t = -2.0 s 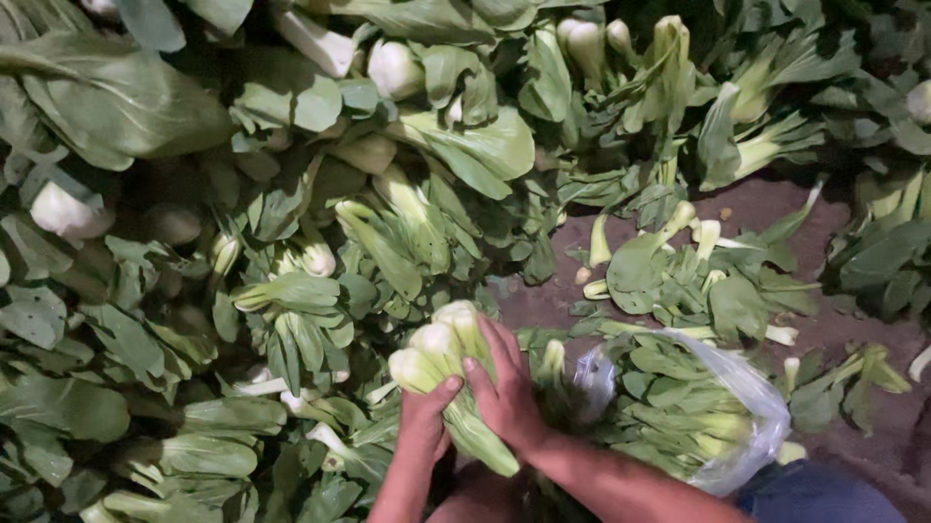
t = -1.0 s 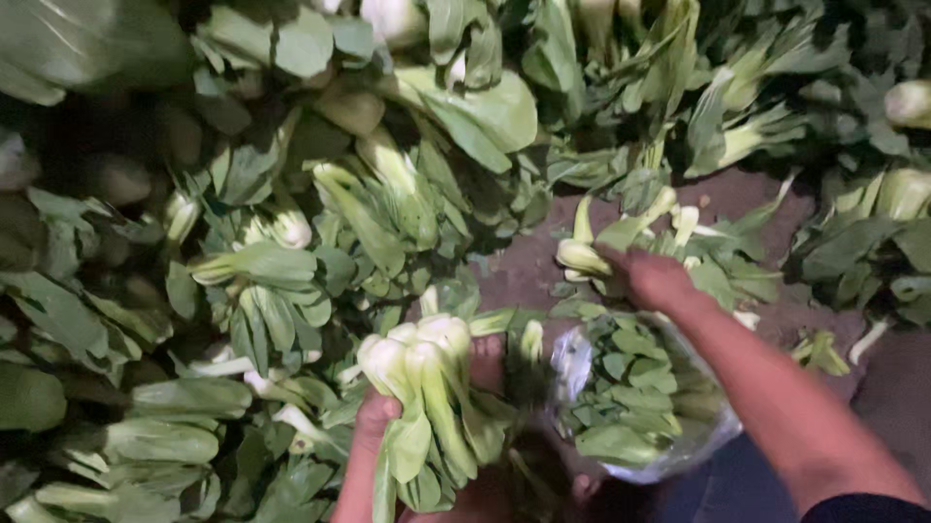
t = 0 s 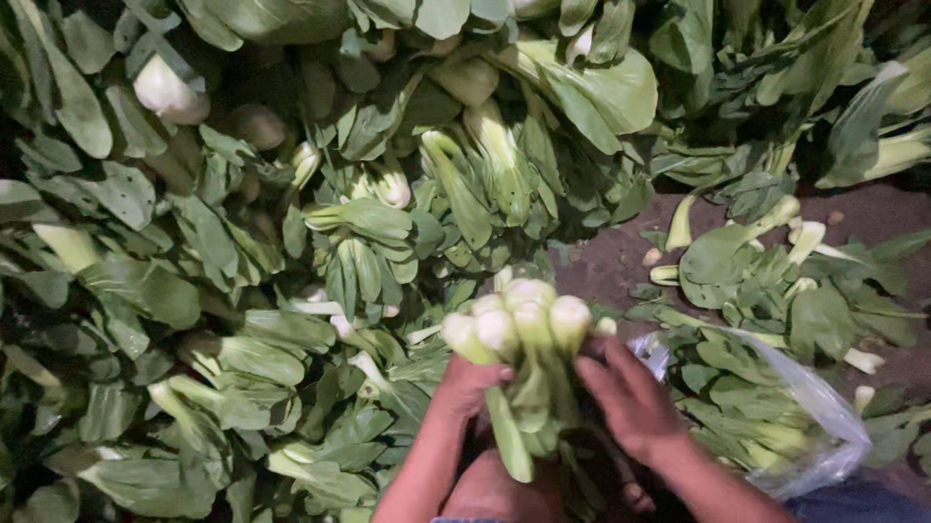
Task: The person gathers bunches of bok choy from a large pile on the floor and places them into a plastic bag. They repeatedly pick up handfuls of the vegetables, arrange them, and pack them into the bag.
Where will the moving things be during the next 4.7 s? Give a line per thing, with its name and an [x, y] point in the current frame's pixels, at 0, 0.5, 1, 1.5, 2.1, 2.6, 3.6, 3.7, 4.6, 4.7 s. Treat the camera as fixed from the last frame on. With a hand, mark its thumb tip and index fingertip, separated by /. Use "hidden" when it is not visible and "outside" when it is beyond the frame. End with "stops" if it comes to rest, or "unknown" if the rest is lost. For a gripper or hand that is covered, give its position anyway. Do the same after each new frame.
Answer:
large bunch of bok choy: [521, 360] [451, 371] [464, 384] [446, 370] [473, 321] [512, 354] [519, 339] [520, 337] [497, 311] [473, 312]
left hand: [510, 371]/[507, 300] [458, 381]/[455, 305] [446, 394]/[453, 294] [422, 397]/[443, 301] [463, 366]/[434, 249] [477, 362]/[465, 254] [497, 366]/[522, 287] [491, 362]/[502, 275] [489, 344]/[493, 293] [476, 335]/[481, 296]
right hand: [578, 372]/[585, 343] [504, 355]/[510, 357] [540, 169]/[550, 139] [466, 180]/[496, 111] [534, 322]/[556, 278] [597, 296]/[565, 288] [559, 349]/[593, 274] [564, 336]/[593, 275] [518, 330]/[539, 283] [486, 340]/[497, 289]

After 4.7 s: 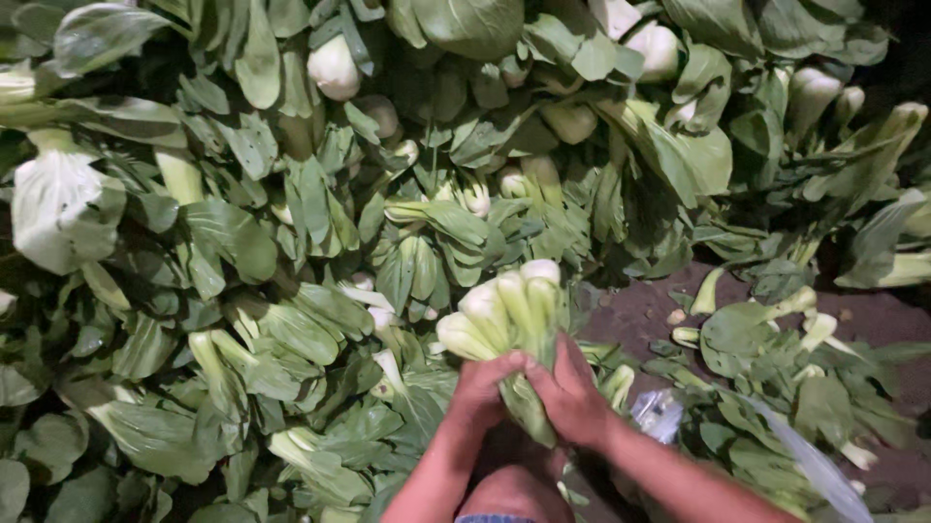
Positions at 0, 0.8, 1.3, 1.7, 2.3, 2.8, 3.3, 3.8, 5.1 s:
large bunch of bok choy: [512, 334] [439, 360] [528, 338] [567, 341] [611, 357] [616, 352] [693, 321] outside [716, 490]
clear plastic bag: [756, 458] [756, 458] [756, 458] [756, 458] [756, 458] [756, 458] [756, 458] [756, 458] [749, 511]
left hand: [511, 356]/[516, 322] [444, 353]/[462, 317] [501, 352]/[497, 286] [543, 365]/[507, 272] [582, 379]/[584, 305] [583, 385]/[600, 318] [653, 353]/[636, 294] outside [605, 476]/[606, 462]
right hand: [526, 362]/[540, 317] [515, 239]/[537, 206] [589, 320]/[592, 281] [601, 349]/[664, 289] [662, 362]/[670, 312] [691, 365]/[714, 309] [750, 388]/[786, 294] outside outside/[778, 472]

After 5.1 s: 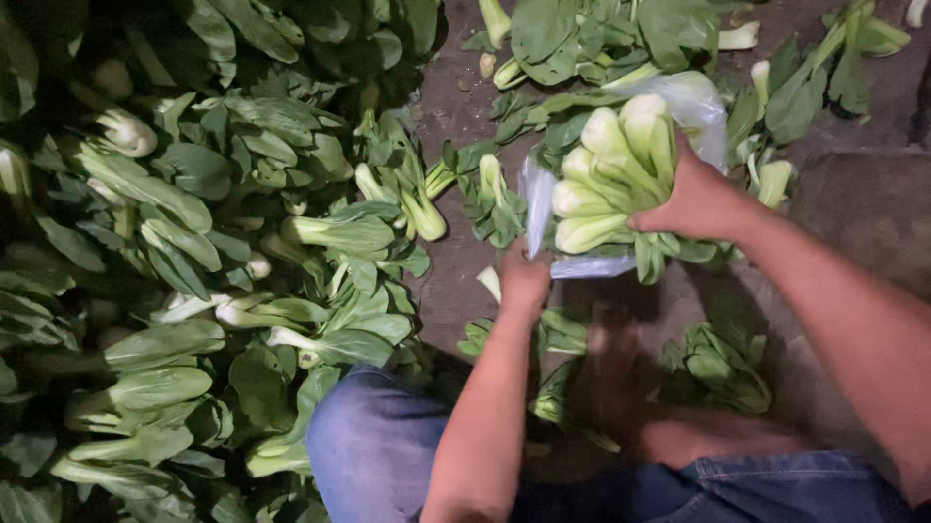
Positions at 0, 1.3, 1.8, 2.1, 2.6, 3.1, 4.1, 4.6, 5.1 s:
large bunch of bok choy: [618, 182] [585, 211] [585, 202] [585, 196] [581, 193] [602, 205] [611, 228] [608, 230] [602, 218]
clear plastic bag: [628, 174] [630, 176] [634, 175] [641, 170] [640, 170] [658, 162] [641, 175] [642, 178] [631, 177]
left hand: [547, 253]/[542, 242] [540, 252]/[545, 238] [563, 247]/[559, 229] [552, 184]/[543, 172] [532, 158]/[526, 149] [554, 166]/[549, 149] [537, 169]/[539, 156] [546, 181]/[545, 163] [548, 168]/[546, 157]
right hand: [631, 224]/[658, 115] [617, 259]/[606, 153] [561, 207]/[581, 134] [580, 206]/[596, 140] [571, 222]/[577, 158] [563, 177]/[569, 131] [560, 175]/[555, 150] [566, 174]/[554, 148] [554, 154]/[558, 148]

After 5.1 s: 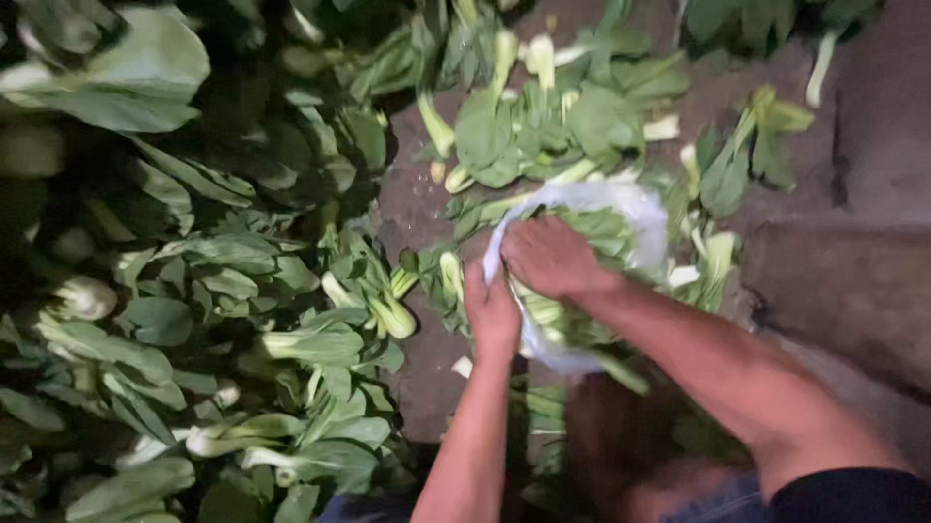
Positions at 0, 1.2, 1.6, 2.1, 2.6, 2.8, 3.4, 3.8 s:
large bunch of bok choy: [560, 305] [558, 295] [565, 236] [568, 258] [575, 241] [568, 250] [593, 235] [586, 258]
clear plastic bag: [579, 269] [578, 255] [572, 246] [576, 246] [583, 236] [577, 235] [593, 240] [607, 220]
left hand: [502, 263]/[500, 250] [496, 243]/[497, 228] [510, 316]/[488, 286] [496, 337]/[499, 325] [501, 248]/[474, 226] [479, 218]/[482, 215] [524, 249]/[522, 233] [421, 292]/[399, 294]
right hand: [506, 249]/[510, 242] [537, 258]/[516, 235] [547, 308]/[537, 289] [542, 328]/[538, 306] [531, 286]/[522, 266] [525, 253]/[524, 216] [527, 251]/[534, 235] [546, 238]/[552, 207]

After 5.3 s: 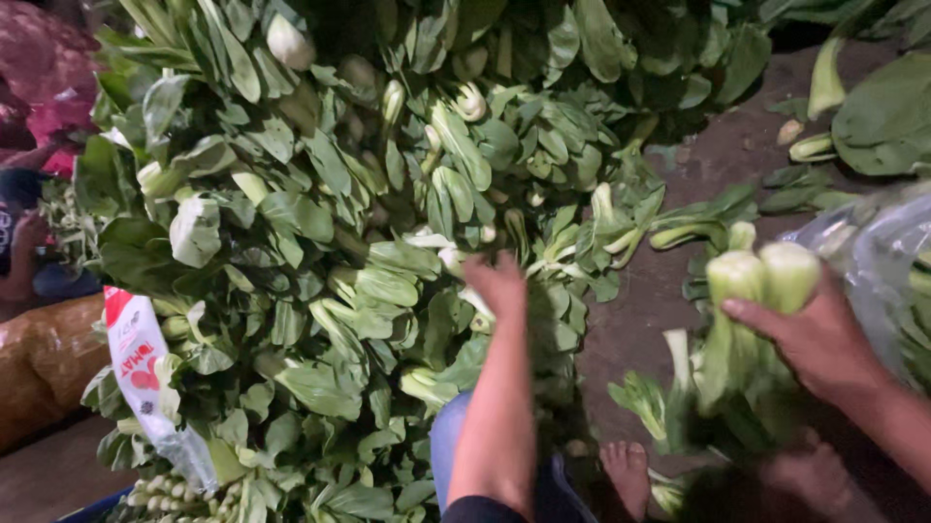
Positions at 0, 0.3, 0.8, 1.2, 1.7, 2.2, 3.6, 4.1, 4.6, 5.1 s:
clear plastic bag: [873, 283] [873, 283] [873, 283] [873, 283] [873, 283] [930, 286] outside outside [918, 299] outside
small bunch of bok choy: [759, 320] [769, 333] [820, 261] [747, 268] [821, 312] outside [863, 348] [865, 365] outside outside
left hand: [517, 249]/[489, 252] [468, 249]/[432, 268] [531, 308]/[545, 237] [657, 290]/[653, 216] [751, 333]/[724, 242] [911, 278]/[811, 205] [766, 342]/[770, 313] [793, 331]/[784, 316] [798, 278]/[811, 272] [798, 281]/[803, 274]
right hand: [730, 306]/[752, 267] [741, 330]/[758, 283] [769, 286]/[855, 177] [704, 278]/[782, 183] [693, 357]/[816, 234] outside [821, 373]/[857, 302] [820, 358]/[822, 305] [819, 423]/[845, 360] outside

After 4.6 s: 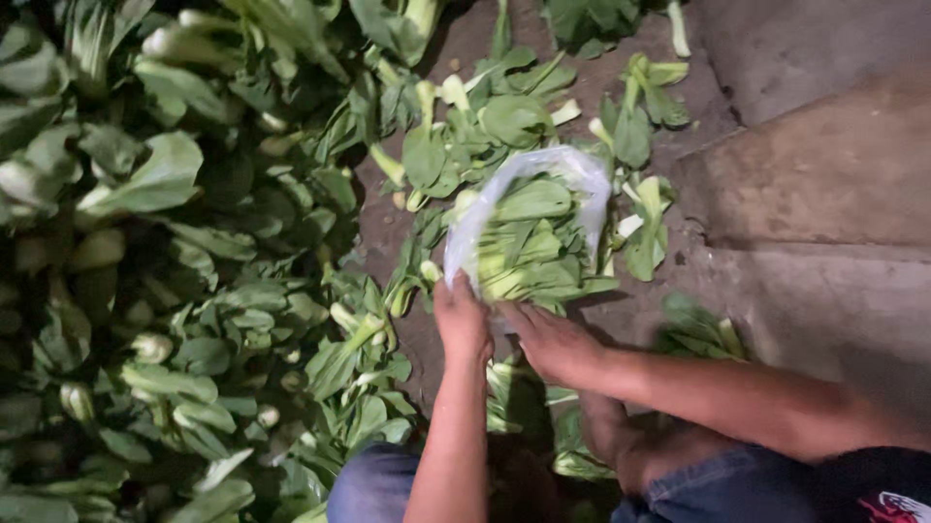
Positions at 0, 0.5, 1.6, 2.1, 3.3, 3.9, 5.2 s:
clear plastic bag: [527, 235] [544, 245] [567, 239] [523, 241] [542, 257] [459, 274] [459, 274]
single bok choy head: [352, 323] [352, 323] [352, 323] [352, 323] [352, 323] [337, 315] [432, 291]
left hand: [459, 277]/[464, 267] [455, 280]/[460, 272] [447, 285]/[439, 290] [445, 263]/[439, 246] [484, 268]/[480, 248] [357, 307]/[332, 309] [171, 328]/[146, 340]
right hand: [529, 346]/[502, 304] [637, 306]/[616, 285] [576, 159]/[577, 107] [494, 182]/[502, 164] [633, 232]/[625, 213] [585, 286]/[580, 258] [421, 288]/[416, 230]

